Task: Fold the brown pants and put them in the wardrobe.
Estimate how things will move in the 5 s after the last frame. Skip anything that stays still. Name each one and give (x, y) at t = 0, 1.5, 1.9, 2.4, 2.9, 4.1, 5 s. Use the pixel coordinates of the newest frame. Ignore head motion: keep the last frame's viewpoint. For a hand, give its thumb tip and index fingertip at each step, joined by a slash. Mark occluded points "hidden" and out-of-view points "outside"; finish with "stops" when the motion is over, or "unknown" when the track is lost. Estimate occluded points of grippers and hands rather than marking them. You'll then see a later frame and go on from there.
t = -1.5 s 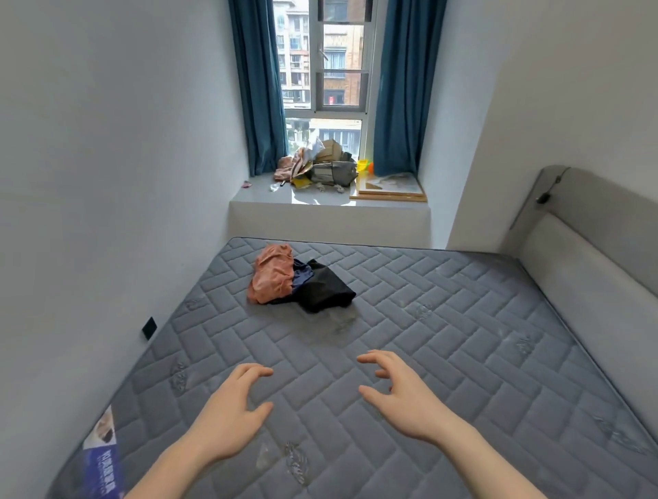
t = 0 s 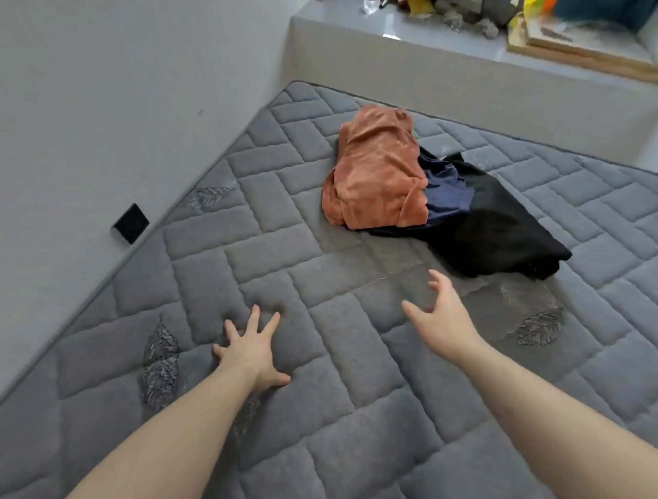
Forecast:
brown fleece pants: (376, 170) outside hidden hidden hidden hidden hidden
left hand: (293, 377)/(278, 309) outside unknown
right hand: (402, 301)/(429, 268) outside unknown

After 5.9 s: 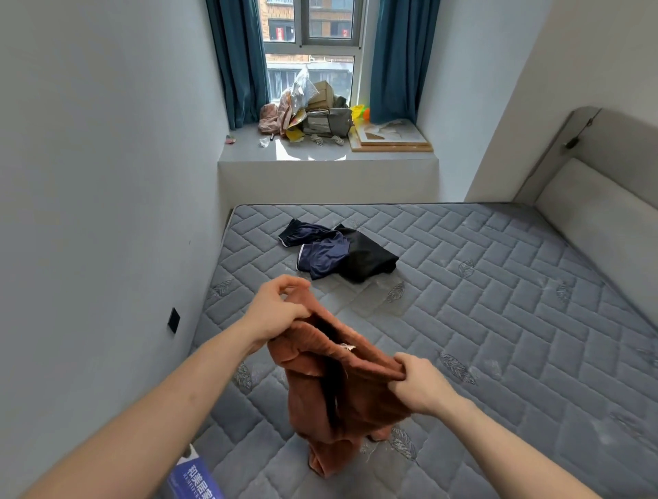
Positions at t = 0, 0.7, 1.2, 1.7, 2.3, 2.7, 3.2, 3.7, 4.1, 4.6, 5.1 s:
brown fleece pants: (337, 383) (336, 414) (366, 284) (400, 57) (376, 263) (365, 377) (366, 403) (357, 398) (357, 395) (367, 394) (388, 380)
left hand: (302, 318)/(308, 292) (280, 375)/(281, 386) (304, 207)/(307, 216) outside (308, 272)/(307, 271) (316, 434)/(313, 432) outside outside (316, 497)/(314, 485) (362, 468)/(355, 426) (433, 474)/(422, 432)
right hand: (396, 384)/(402, 380) (409, 388)/(421, 401) (452, 226)/(439, 223) outside (459, 295)/(440, 288) (445, 449)/(429, 445) outside outside/(387, 481) (368, 487)/(369, 464) (396, 474)/(392, 454) (452, 461)/(450, 448)

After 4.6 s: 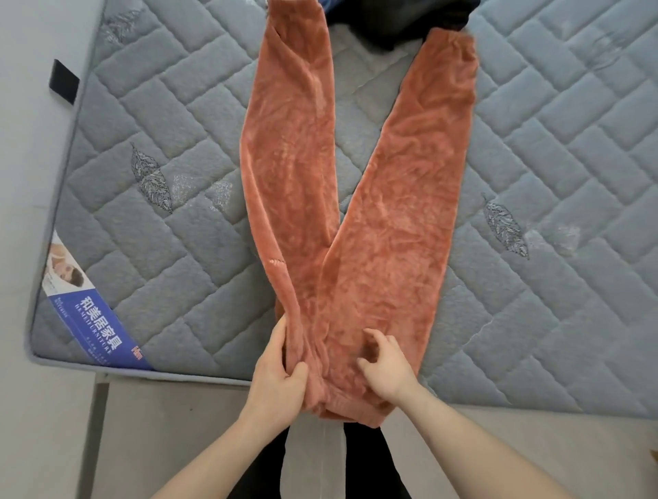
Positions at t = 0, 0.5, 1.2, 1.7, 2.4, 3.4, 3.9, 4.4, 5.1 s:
brown fleece pants: (344, 252) (360, 235) (360, 241) (373, 237) (381, 235) (393, 235) (400, 227) (394, 230) (390, 226)
left hand: (301, 367)/(304, 307) (416, 380)/(418, 321) (366, 281)/(373, 274) (331, 200)/(322, 182) (350, 163)/(309, 119) (351, 164)/(300, 114) (349, 165)/(302, 112) (349, 165)/(303, 111) (350, 167)/(311, 112)
right hand: (362, 358)/(365, 330) (450, 355)/(453, 337) (403, 256)/(415, 243) (457, 232)/(454, 236) (380, 154)/(386, 131) (405, 124)/(401, 97) (486, 41)/(476, 55) (444, 140)/(456, 143) (469, 137)/(462, 158)

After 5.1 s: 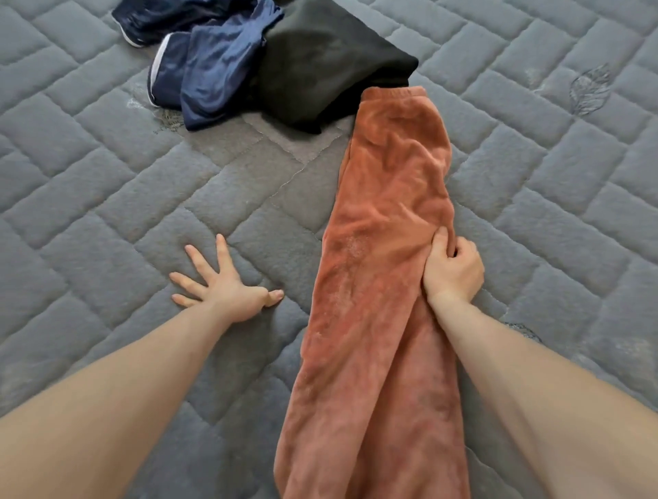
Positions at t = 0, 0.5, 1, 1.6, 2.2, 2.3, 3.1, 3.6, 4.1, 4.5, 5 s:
brown fleece pants: (375, 309) (370, 332) (370, 324) (369, 339) (369, 339) (369, 339) (388, 327) (386, 321) (379, 354) (373, 380) (366, 372)
left hand: (285, 295)/(216, 232) (307, 478)/(290, 481) outside (287, 486)/(265, 448) (333, 257)/(263, 226) (342, 249)/(261, 221) (342, 242)/(260, 214) (341, 249)/(258, 213) (286, 265)/(275, 238) (342, 336)/(342, 312) (371, 238)/(311, 221)
right hand: (444, 230)/(442, 261) (415, 458)/(421, 460) outside outside/(487, 490) (382, 381)/(406, 325) (384, 372)/(403, 323) (401, 152)/(427, 149) (408, 151)/(412, 147) (414, 237)/(424, 218) (456, 418)/(423, 382) (416, 278)/(476, 255)

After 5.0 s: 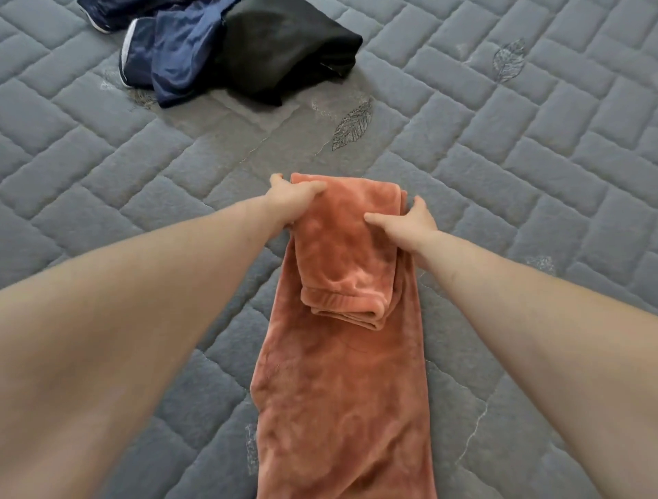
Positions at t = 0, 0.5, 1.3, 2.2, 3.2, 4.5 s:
brown fleece pants: (344, 329) (345, 332) (354, 409) (335, 431) (317, 408) (287, 382)
left hand: (325, 183)/(277, 176) (311, 201)/(307, 188) outside (377, 448)/(366, 373) (298, 475)/(284, 387) (161, 427)/(191, 439)
right hand: (363, 213)/(415, 197) (389, 209)/(399, 197) outside outside (376, 462)/(419, 448) outside/(182, 433)

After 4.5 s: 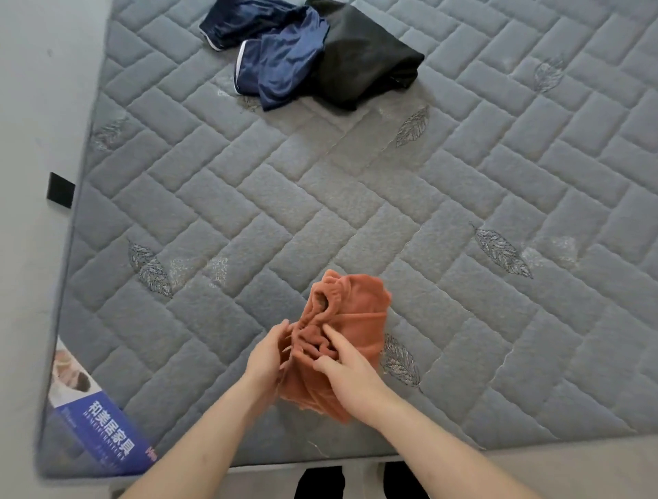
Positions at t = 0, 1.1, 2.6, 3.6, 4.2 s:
brown fleece pants: (337, 340) (324, 344) hidden hidden hidden
left hand: (294, 326)/(313, 334) (283, 342)/(288, 347) unknown
right hand: (311, 361)/(313, 326) (338, 300)/(359, 303) unknown

